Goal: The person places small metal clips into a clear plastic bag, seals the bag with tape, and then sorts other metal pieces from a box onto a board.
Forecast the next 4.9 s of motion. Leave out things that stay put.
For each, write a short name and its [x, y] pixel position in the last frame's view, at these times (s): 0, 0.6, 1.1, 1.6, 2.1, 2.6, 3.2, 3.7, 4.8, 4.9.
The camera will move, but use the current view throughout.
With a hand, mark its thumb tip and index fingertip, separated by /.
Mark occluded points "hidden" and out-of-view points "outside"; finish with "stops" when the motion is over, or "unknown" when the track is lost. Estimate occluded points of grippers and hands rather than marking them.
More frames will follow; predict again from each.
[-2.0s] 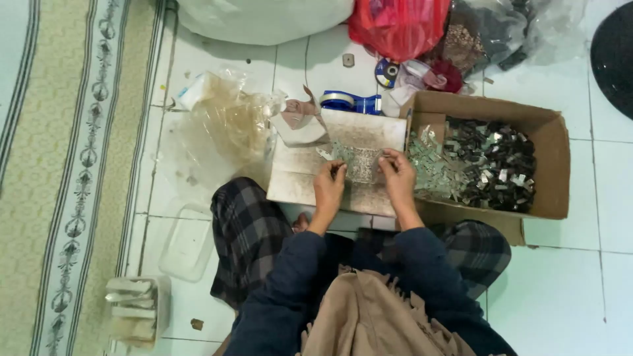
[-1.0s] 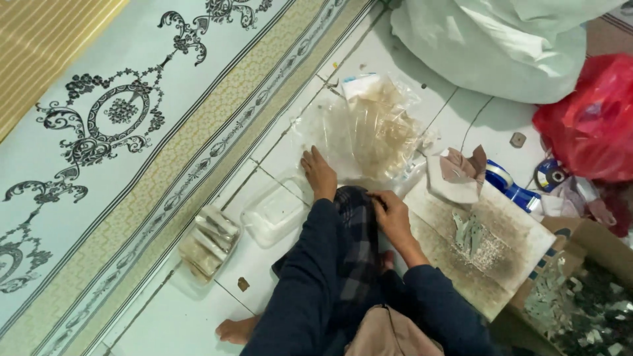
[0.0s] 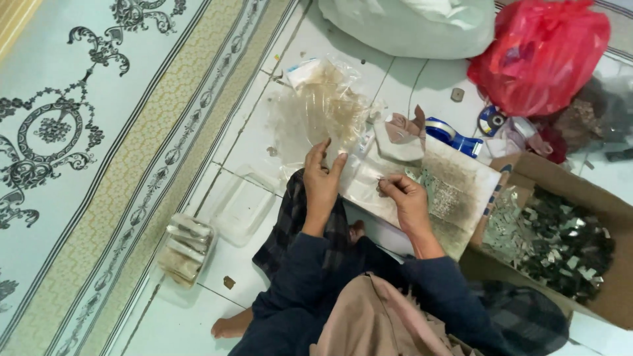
small clear plastic bag: [360, 178] [400, 200] [392, 203] [387, 194] [411, 199] [431, 199] [431, 199] [427, 202] [429, 198] [429, 197]
bunch of small silver metal clips: [423, 182] [423, 182] [419, 186] [415, 187] [445, 194] [427, 186] [446, 199] [432, 187] hidden hidden
left hand: [342, 153]/[328, 140] [406, 237]/[407, 210] [385, 211]/[391, 188] [399, 202]/[396, 196] [421, 204]/[423, 189] [414, 189]/[421, 171] [425, 197]/[428, 184] [417, 191]/[420, 179] stops
right hand: [381, 182]/[382, 179] [396, 223]/[400, 224] [429, 193]/[436, 182] [432, 193]/[433, 184] [476, 198]/[484, 189] [431, 196]/[442, 184] [476, 193]/[480, 183] [447, 194]/[450, 187] [443, 178]/[449, 171] [446, 177]/[451, 169]

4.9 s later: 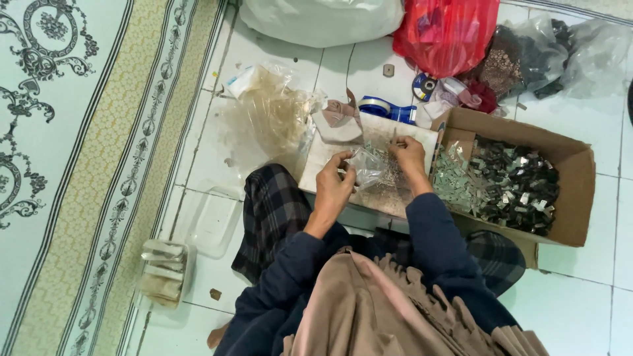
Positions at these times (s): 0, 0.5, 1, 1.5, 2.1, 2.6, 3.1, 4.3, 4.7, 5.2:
small clear plastic bag: [363, 167] [361, 165] [347, 172] [373, 169] [361, 171] [345, 163] [352, 167] [351, 165] [357, 162] [363, 164]
left hand: [350, 168]/[352, 155] [341, 161]/[346, 146] [332, 161]/[337, 149] [354, 159]/[358, 144] [351, 157]/[353, 140] [333, 153]/[337, 136] [333, 153]/[339, 141] [333, 159]/[335, 143] [339, 159]/[342, 144] [343, 157]/[346, 142]
right hand: [391, 147]/[394, 139] [387, 143]/[387, 131] [365, 162]/[367, 157] [400, 146]/[408, 137] [373, 158]/[373, 153] [357, 173]/[358, 164] [382, 156]/[387, 153] [370, 159]/[368, 154] [374, 157]/[377, 138] [387, 140]/[392, 129]

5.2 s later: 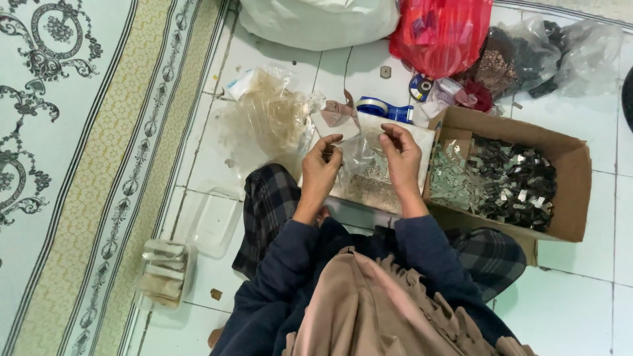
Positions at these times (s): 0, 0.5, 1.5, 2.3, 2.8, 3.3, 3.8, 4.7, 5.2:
small clear plastic bag: [356, 158] [354, 159] [359, 153] [362, 121] [369, 155] [381, 143] [401, 109] [381, 168] [378, 164]
bunch of small silver metal clips: hidden hidden hidden [337, 121] [362, 139] [380, 165] [381, 155] [384, 140] [382, 146]
left hand: [337, 152]/[339, 137] [337, 154]/[340, 138] [347, 148]/[347, 130] [316, 151]/[319, 139] [337, 161]/[341, 151] [323, 171]/[326, 161] [333, 173]/[337, 163] [385, 180]/[394, 163] [368, 181]/[363, 164]
right hand: [380, 135]/[384, 124] [374, 162]/[377, 156] [336, 176]/[354, 150] [381, 132]/[379, 129] [385, 169]/[387, 163] [393, 128]/[396, 125] [420, 92]/[418, 90] [391, 205]/[386, 199] [391, 161]/[389, 164]

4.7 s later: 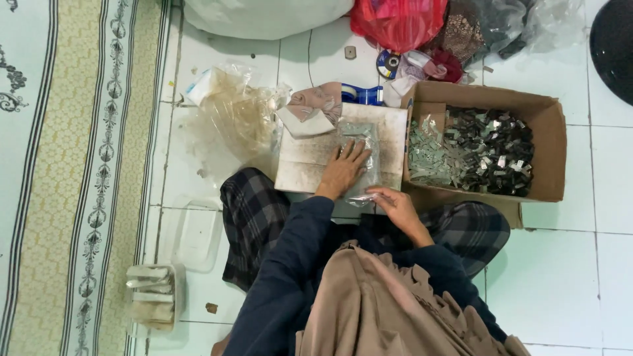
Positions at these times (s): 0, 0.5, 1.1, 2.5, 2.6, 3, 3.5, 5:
small clear plastic bag: [358, 158] [355, 155] [357, 148] [357, 142] [356, 144] [358, 144] [359, 142] [359, 136]
left hand: [365, 170]/[371, 151] [347, 174]/[340, 156] [354, 179]/[359, 167] [349, 151]/[352, 146] [345, 148]/[348, 143] [348, 160]/[349, 149] [342, 145]/[349, 141] [345, 141]/[348, 143]
right hand: [372, 196]/[366, 191] [367, 150]/[367, 152] [367, 158]/[373, 148] [369, 150]/[368, 146] [369, 146]/[368, 141] [366, 155]/[368, 145] [369, 140]/[370, 141] [381, 91]/[374, 82]

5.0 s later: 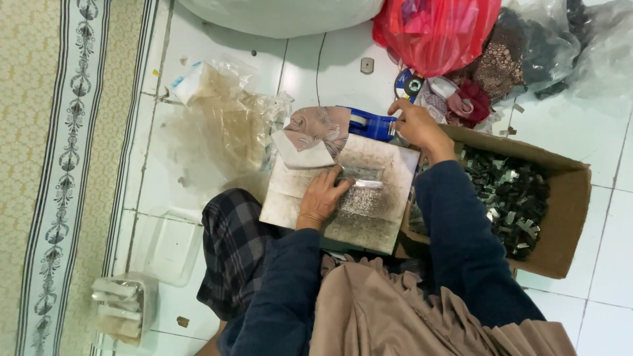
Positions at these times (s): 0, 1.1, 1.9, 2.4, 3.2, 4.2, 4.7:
small clear plastic bag: [362, 178] [362, 179] [363, 184] [341, 182] [173, 223] [185, 214] [185, 214]
bunch of small silver metal clips: [362, 174] [360, 175] [362, 181] [340, 180] [173, 223] [185, 218] [185, 218]
pinkish-brown and white cloth: [313, 136] [313, 136] [313, 136] [313, 136] [313, 136] [286, 156] [287, 179]
left hand: [345, 182]/[348, 182] [346, 183]/[350, 183] [354, 192]/[353, 184] [335, 190]/[332, 186] [170, 238]/[168, 229] [252, 196]/[243, 176] [287, 188]/[277, 169]
right hand: [395, 127]/[389, 115] [375, 179]/[360, 162] [373, 180]/[370, 145] [341, 197]/[345, 194] [180, 221]/[181, 212] [304, 165]/[299, 168] [284, 208]/[280, 191]

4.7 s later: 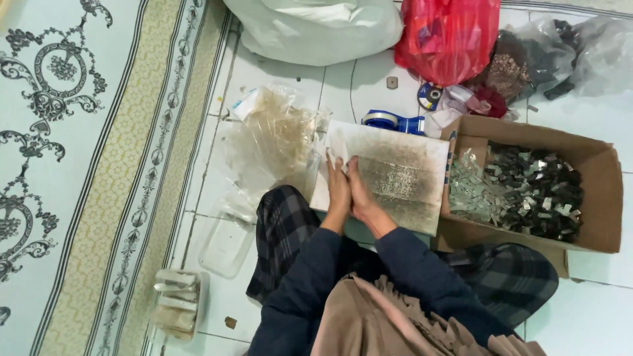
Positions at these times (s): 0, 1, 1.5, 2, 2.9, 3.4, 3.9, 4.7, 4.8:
pinkish-brown and white cloth: [336, 160] [345, 106] stops
strip of silver metal pieces: hidden hidden hidden [471, 196] [461, 184] [373, 163] stops
left hand: [340, 159]/[328, 150] [386, 112]/[378, 97] [474, 198]/[480, 188] [473, 184]/[478, 181] [468, 180]/[470, 180] [377, 161]/[368, 143] [457, 205]/[458, 205] [475, 189]/[474, 187] [480, 187]/[477, 186]
right hand: [344, 161]/[335, 158] [466, 207]/[460, 198] [495, 188]/[498, 180] [491, 189]/[493, 191] [479, 185]/[479, 179] [400, 167]/[400, 156] [486, 211]/[478, 199] [508, 190]/[508, 181] [499, 190]/[503, 182]

